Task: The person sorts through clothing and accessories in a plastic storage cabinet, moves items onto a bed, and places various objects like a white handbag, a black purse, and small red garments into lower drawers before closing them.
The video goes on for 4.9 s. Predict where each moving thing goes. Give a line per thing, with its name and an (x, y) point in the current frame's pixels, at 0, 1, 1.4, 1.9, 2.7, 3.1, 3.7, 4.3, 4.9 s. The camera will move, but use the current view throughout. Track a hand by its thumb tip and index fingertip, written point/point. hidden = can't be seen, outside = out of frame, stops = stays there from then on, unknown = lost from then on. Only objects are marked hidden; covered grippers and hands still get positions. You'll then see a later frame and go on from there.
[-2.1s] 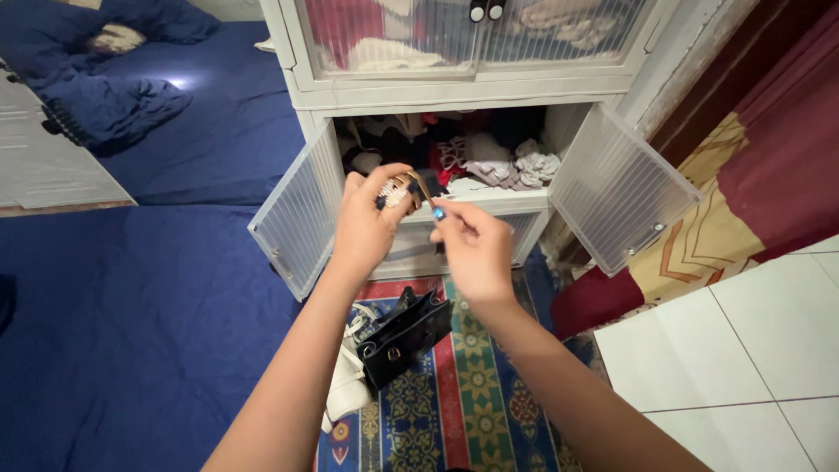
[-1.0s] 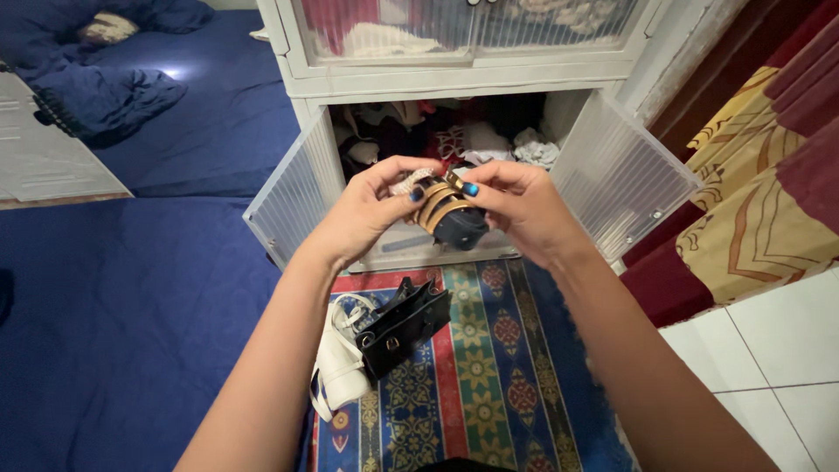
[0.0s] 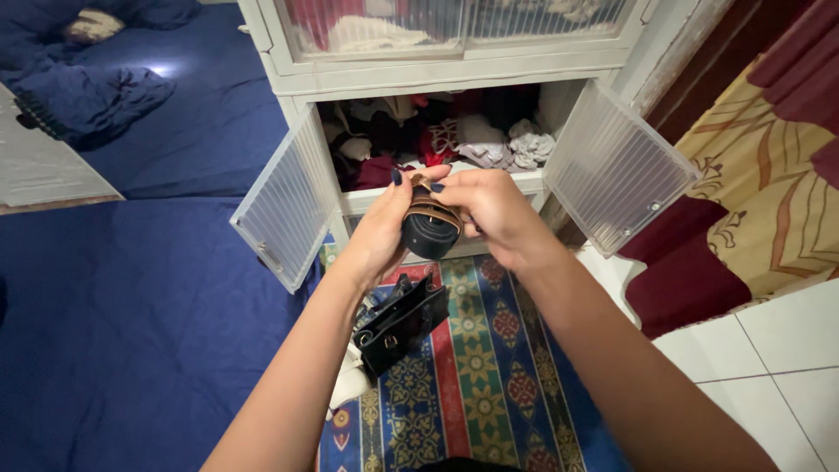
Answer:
rolled black and brown belt: (430, 223) (431, 234) (429, 235) (426, 238) (423, 241) (427, 242) (427, 247) (430, 230) (426, 226)
left hand: (402, 172)/(445, 171) (416, 171)/(453, 163) (415, 171)/(452, 170) (412, 175)/(454, 175) (416, 178)/(451, 183) (416, 179)/(452, 179) (418, 188)/(453, 188) (426, 201)/(420, 182) (426, 202)/(427, 190)
right hand: (439, 192)/(434, 199) (439, 195)/(441, 201) (442, 198)/(433, 200) (439, 202)/(436, 201) (432, 208)/(432, 208) (433, 209)/(437, 211) (436, 211)/(434, 215) (449, 195)/(443, 203) (451, 193)/(454, 190)

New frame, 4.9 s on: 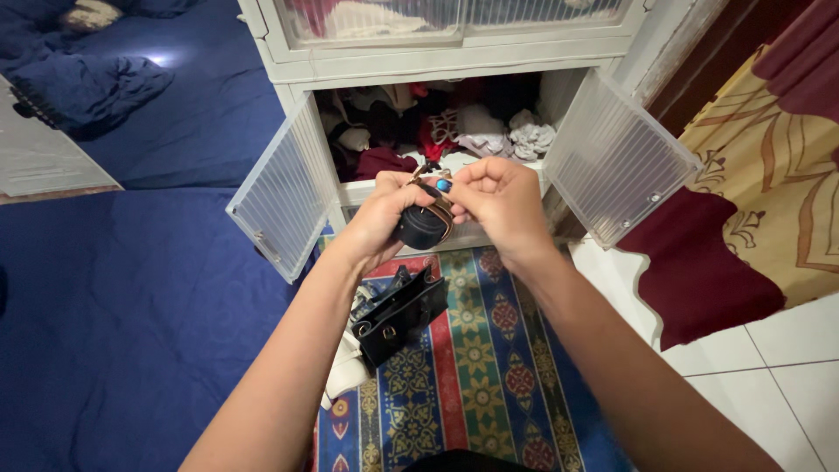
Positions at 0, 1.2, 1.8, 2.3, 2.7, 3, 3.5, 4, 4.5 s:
rolled black and brown belt: (425, 220) (432, 244) (430, 254) (430, 246) (432, 247) (432, 250) (427, 259) (431, 238) (424, 223)
left hand: (425, 196)/(426, 184) (445, 222)/(445, 206) (439, 229)/(457, 217) (439, 223)/(450, 199) (441, 226)/(460, 195) (441, 231)/(470, 186) (444, 243)/(471, 198) (443, 220)/(476, 194) (425, 199)/(436, 183)
right hand: (450, 187)/(453, 184) (447, 206)/(454, 204) (446, 210)/(458, 209) (449, 201)/(456, 189) (458, 204)/(481, 195) (456, 207)/(480, 202) (460, 217)/(490, 218) (463, 203)/(473, 193) (472, 192)/(465, 181)

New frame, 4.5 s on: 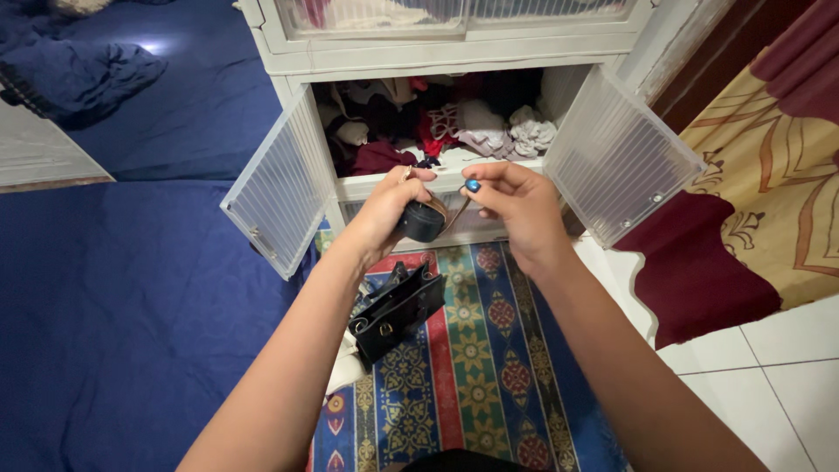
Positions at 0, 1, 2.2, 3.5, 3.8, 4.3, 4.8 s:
rolled black and brown belt: (423, 219) (357, 232) hidden hidden hidden hidden hidden
pale pink bra: (482, 130) (482, 130) (482, 130) (469, 122) (468, 100) (411, 144) (438, 193)
left hand: (425, 195)/(436, 178) (327, 189)/(384, 212) (377, 211)/(352, 175) (394, 202)/(362, 174) (423, 167)/(408, 162) (409, 161)/(418, 154) (423, 181)/(444, 189)
right hand: (473, 189)/(467, 177) (368, 219)/(363, 217) (346, 155)/(343, 155) (485, 147)/(488, 133) (495, 124)/(490, 105) (444, 194)/(448, 162) (490, 191)/(473, 184)

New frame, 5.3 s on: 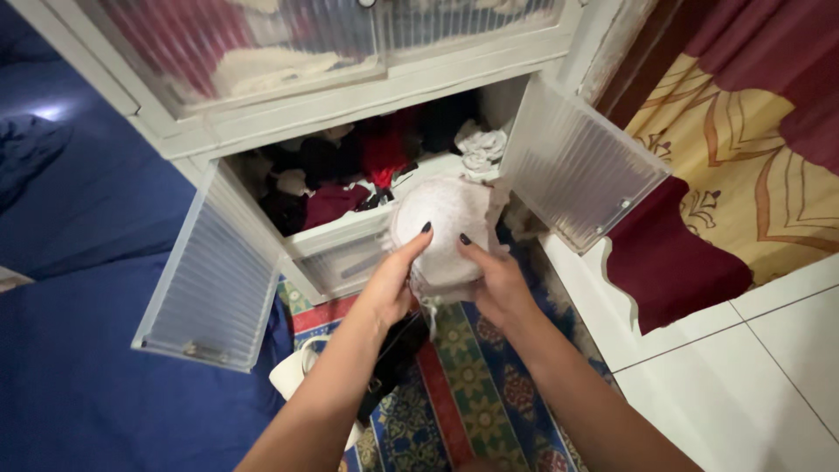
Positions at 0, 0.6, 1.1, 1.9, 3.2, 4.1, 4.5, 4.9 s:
pale pink bra: (446, 236) (445, 231) (429, 200) (470, 126) hidden hidden hidden hidden
left hand: (425, 234)/(437, 234) (407, 205)/(441, 207) (399, 193)/(406, 209) (363, 223)/(369, 211) (369, 236)/(376, 207) (358, 307)/(354, 284) (358, 250)/(354, 214) (358, 241)/(352, 210)
right hand: (465, 246)/(456, 236) (466, 230)/(451, 228) (450, 196)/(437, 190) (483, 67)/(477, 65) (458, 257)/(458, 251) (426, 330)/(427, 321) (441, 299)/(436, 293) (422, 321)/(404, 291)

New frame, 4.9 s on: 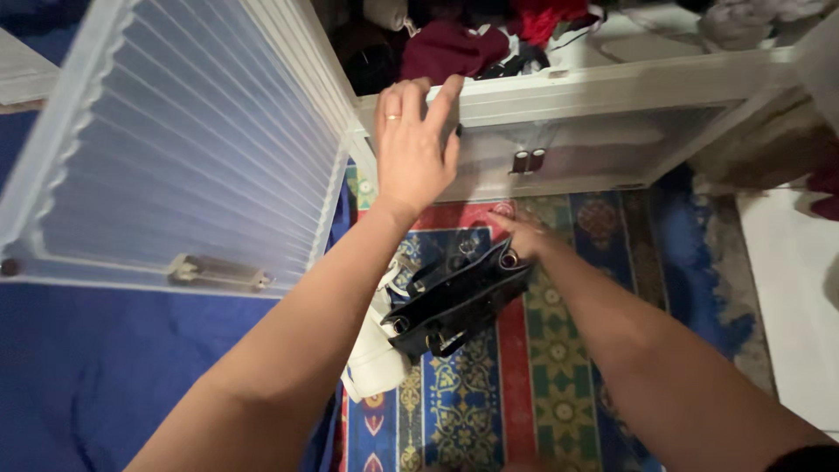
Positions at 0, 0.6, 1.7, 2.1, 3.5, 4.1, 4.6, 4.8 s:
translucent ribbed cabinet door: (190, 151) (190, 151) (190, 151) (190, 151) outside outside stops
translucent ribbed cabinet door: (821, 72) (821, 72) (821, 72) (821, 72) outside hidden hidden hidden
left hand: (451, 137)/(457, 76) (452, 145)/(455, 86) (439, 184)/(422, 119) (405, 275)/(399, 245) (474, 69)/outside (494, 99)/outside (503, 107)/(467, 6) (551, 102)/outside
right hand: (504, 259)/(491, 213) (521, 249)/(524, 245) (551, 120)/(554, 98) (624, 188)/(622, 166) (566, 161)/outside (543, 136)/outside (568, 68)/outside (585, 67)/(630, 54)

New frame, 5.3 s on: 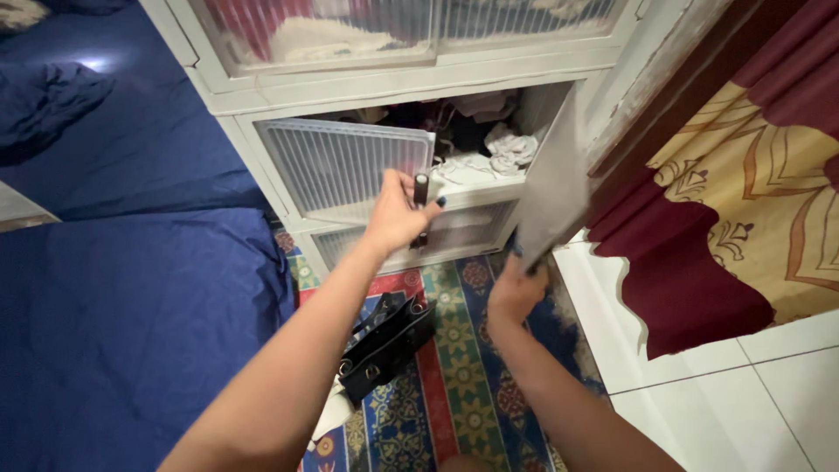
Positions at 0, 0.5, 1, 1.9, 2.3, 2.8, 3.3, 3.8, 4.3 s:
translucent ribbed cabinet door: (346, 170) (272, 229) (248, 237) stops
white handbag: (333, 409) (333, 409) (335, 387) (337, 371) (467, 323) (460, 349) stops
black purse: (387, 347) (387, 347) (395, 356) (506, 285) (501, 282) (454, 280) stops
left hand: (439, 203)/(408, 185) (277, 299)/(260, 306) (325, 342)/(296, 345) (347, 381)/(313, 373) (453, 338)/(450, 315) (388, 251)/(373, 215) (313, 287)/(291, 235) (342, 259)/(323, 214) (344, 241)/(336, 200)
right hand: (513, 252)/(539, 257) (422, 303)/(420, 272) (416, 338)/(400, 324) (519, 296)/(539, 267) (517, 296)/(530, 271) (451, 224)/(450, 206) (368, 226)/(373, 188) (366, 160)/(398, 150) (355, 106)/(349, 123)

